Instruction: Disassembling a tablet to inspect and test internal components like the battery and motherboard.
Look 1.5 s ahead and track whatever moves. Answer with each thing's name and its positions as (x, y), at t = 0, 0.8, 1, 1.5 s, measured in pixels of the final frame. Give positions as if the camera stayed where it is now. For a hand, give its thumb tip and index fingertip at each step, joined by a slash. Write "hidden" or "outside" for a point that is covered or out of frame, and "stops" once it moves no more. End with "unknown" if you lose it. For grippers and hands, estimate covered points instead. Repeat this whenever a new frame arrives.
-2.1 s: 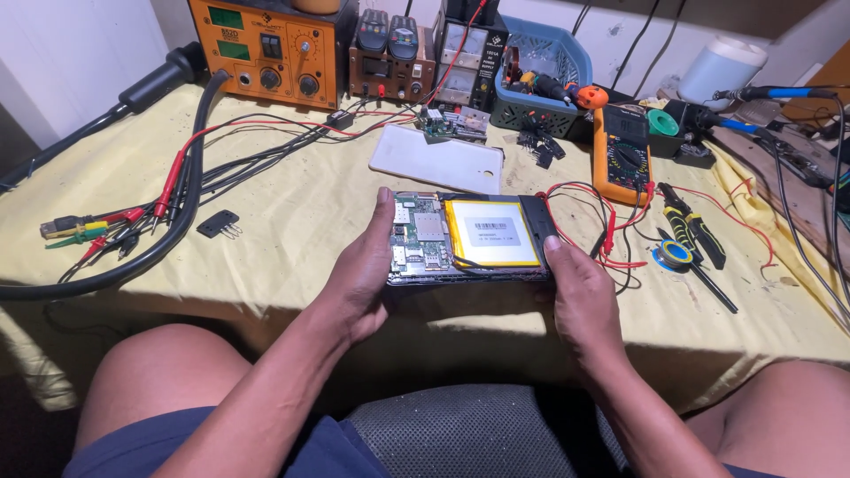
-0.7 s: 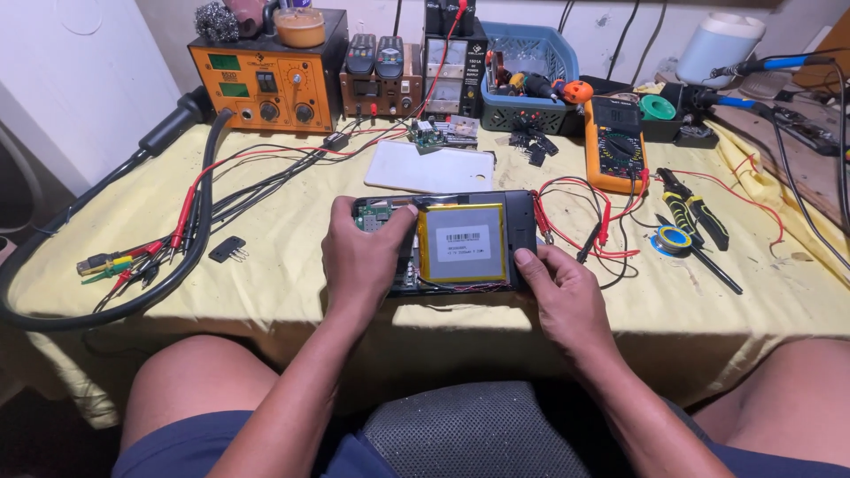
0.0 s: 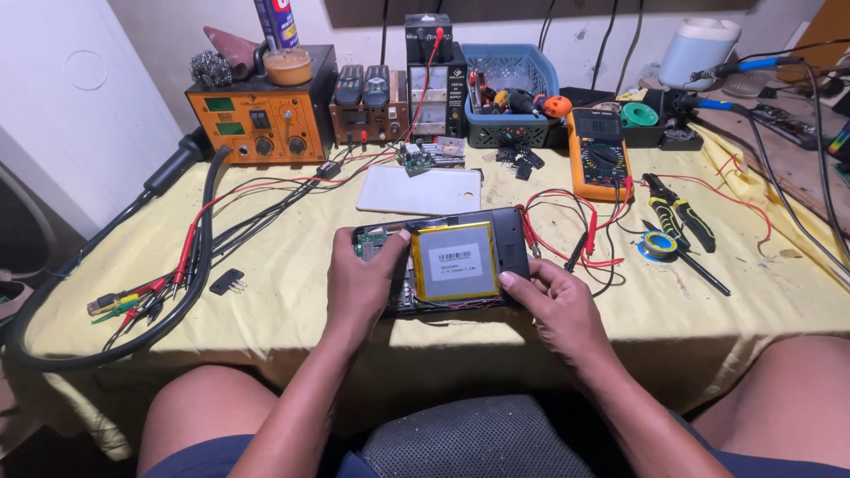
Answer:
black tablet with open back: (441, 263) (469, 232) (475, 225) (442, 267)
left hand: (409, 234)/(378, 235) (415, 197)/(372, 180) (434, 251)/(410, 251) (435, 246)/(448, 252)
right hand: (498, 276)/(500, 270) (522, 270)/(524, 252) (529, 268)/(528, 251) (504, 319)/(481, 293)

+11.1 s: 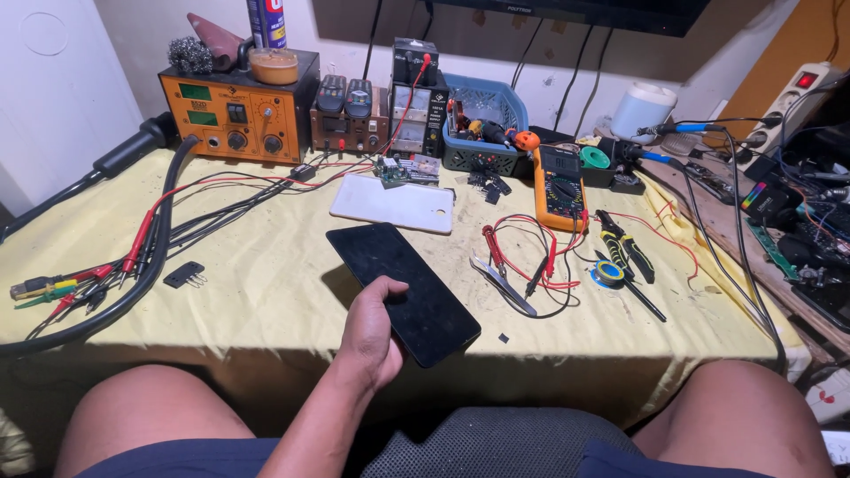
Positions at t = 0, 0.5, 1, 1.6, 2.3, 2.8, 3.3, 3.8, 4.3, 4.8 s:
black tablet with open back: (405, 295) (409, 295) (410, 297) (407, 293) (396, 283) (405, 268) (401, 257) (365, 245) stops
yellow USB charging cable: hidden (739, 243) (530, 374) (490, 306) (538, 301) (550, 299) (564, 358) (564, 363) stops
left hand: (408, 287)/(413, 280) (408, 285)/(411, 286) (407, 284)/(414, 285) (416, 283)/(424, 277) (387, 278)/(399, 274) (397, 268)/(399, 262) (389, 205)/(413, 222) (372, 233)/(413, 247) (359, 228)/(416, 246) (376, 232)/(420, 251)

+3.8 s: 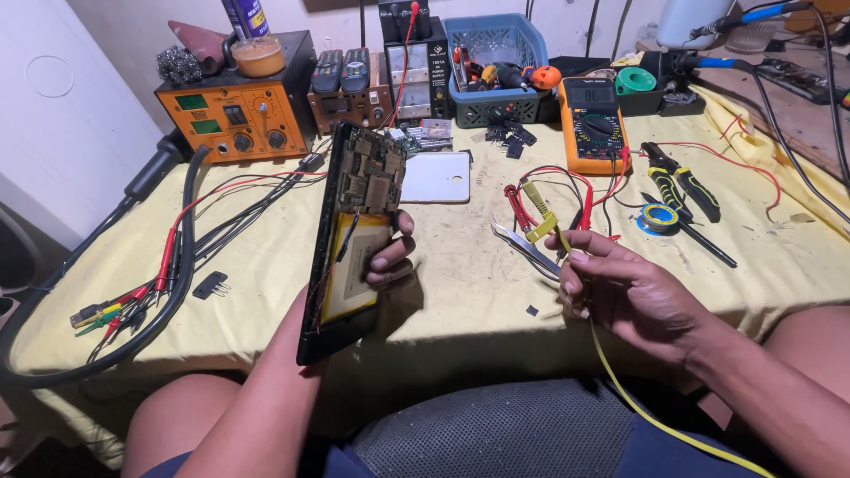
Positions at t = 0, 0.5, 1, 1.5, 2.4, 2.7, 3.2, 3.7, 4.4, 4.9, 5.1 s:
black tablet with open back: (353, 239) (353, 236) (362, 232) (403, 276) (456, 293) (437, 275) (452, 273) (426, 271) (419, 258) stops
yellow USB charging cable: (595, 335) (592, 337) (593, 335) (607, 354) (561, 251) (558, 238) (566, 244) (551, 226) (602, 319) (609, 326) (613, 329)
left hand: (359, 225)/(406, 233) (347, 221)/(410, 230) (368, 222)/(417, 234) (426, 220)/(418, 256) (498, 249)/(472, 266) (457, 217)/(457, 235) (528, 306)/(555, 338) (477, 262)/(487, 274) (453, 247)/(466, 251) (457, 250)/(470, 252) (462, 254)/(474, 257)
right hand: (573, 259)/(552, 246) (571, 260)/(551, 246) (573, 261)/(557, 246) (585, 249)/(568, 241) (507, 271)/(522, 291) (496, 250)/(521, 273) (519, 257)/(519, 261) (552, 228)/(513, 218) (547, 232)/(527, 201) (543, 236)/(528, 229) (542, 246)/(532, 226)

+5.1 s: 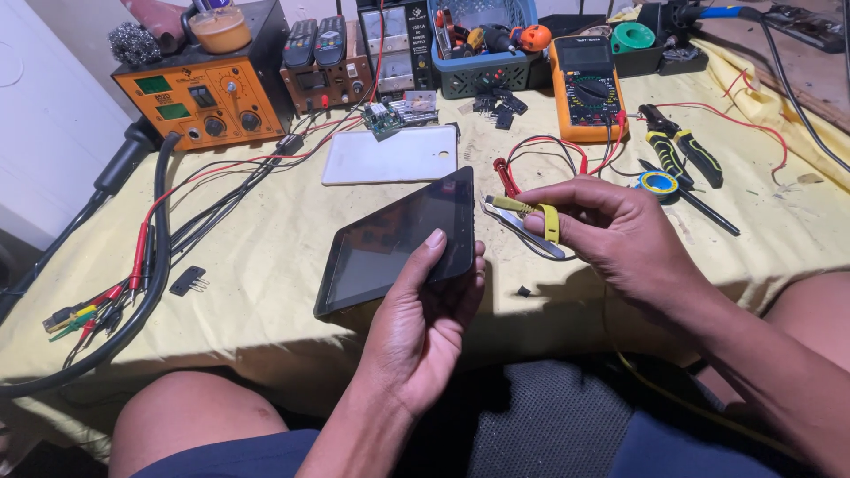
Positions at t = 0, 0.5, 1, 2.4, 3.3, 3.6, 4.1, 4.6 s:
black tablet with open back: (401, 244) (406, 249) (409, 256) (413, 264) (417, 265) (416, 265) (413, 267) (414, 273)
yellow USB charging cable: (606, 308) (621, 325) (617, 326) (614, 326) (605, 327) (621, 318) (634, 307) (640, 305)
left hand: (441, 235)/(457, 237) (452, 245)/(465, 244) (463, 254)/(473, 247) (476, 265)/(486, 267) (479, 265)/(491, 271) (475, 254)/(488, 264) (465, 268)/(483, 273) (469, 295)/(451, 327)
right hand: (528, 223)/(518, 200) (539, 212)/(524, 210) (538, 212)/(524, 218) (537, 222)/(525, 234) (536, 221)/(524, 238) (539, 232)/(525, 208) (602, 171)/(561, 195) (594, 178)/(564, 207)

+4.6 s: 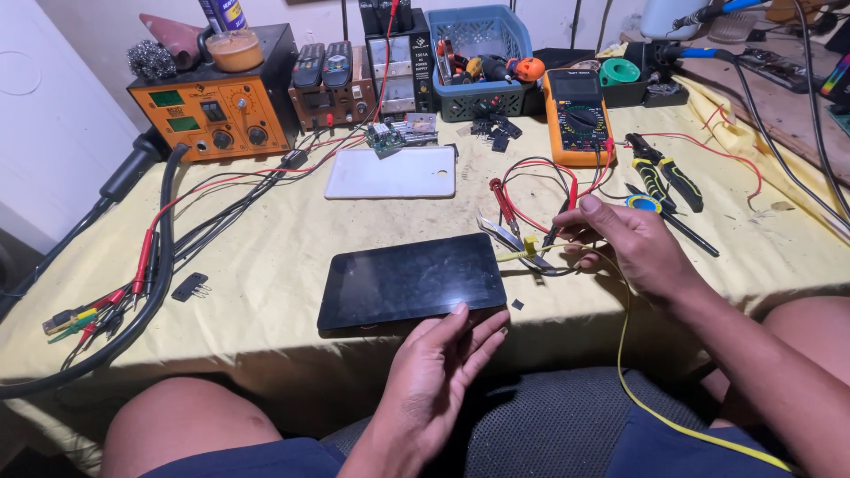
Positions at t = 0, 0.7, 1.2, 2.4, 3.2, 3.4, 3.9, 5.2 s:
left hand: (465, 305)/(447, 335) (463, 302)/(454, 329) (465, 302)/(449, 333) (465, 303)/(463, 321) (464, 302)/(457, 325) stops
right hand: (583, 199)/(555, 226) (571, 209)/(542, 240) (571, 204)/(541, 242) (586, 201)/(550, 240) stops

